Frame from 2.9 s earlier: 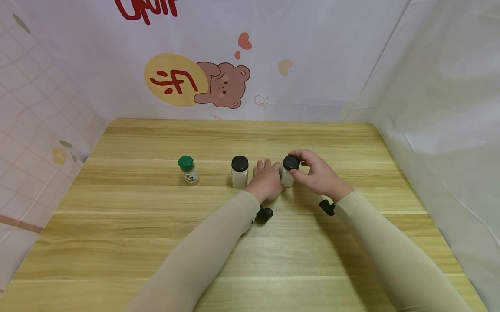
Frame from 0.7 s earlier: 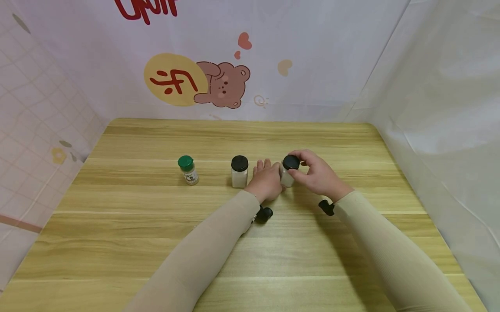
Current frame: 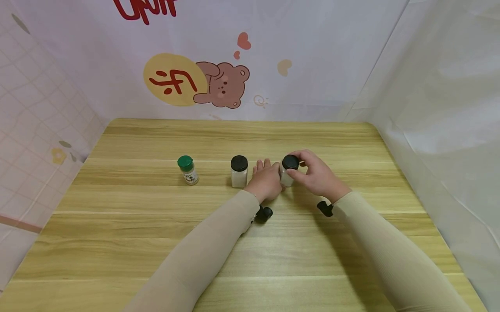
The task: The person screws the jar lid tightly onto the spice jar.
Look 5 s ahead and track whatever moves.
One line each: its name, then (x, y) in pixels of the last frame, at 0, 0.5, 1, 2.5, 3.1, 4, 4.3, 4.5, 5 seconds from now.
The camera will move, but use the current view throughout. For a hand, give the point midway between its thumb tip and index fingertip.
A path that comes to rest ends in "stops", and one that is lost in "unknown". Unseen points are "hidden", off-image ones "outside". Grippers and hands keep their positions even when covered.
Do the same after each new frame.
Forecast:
left hand: (284, 179) (284, 179) (284, 179) (284, 179) (284, 180) (283, 178) (282, 178) (284, 178) (286, 168)

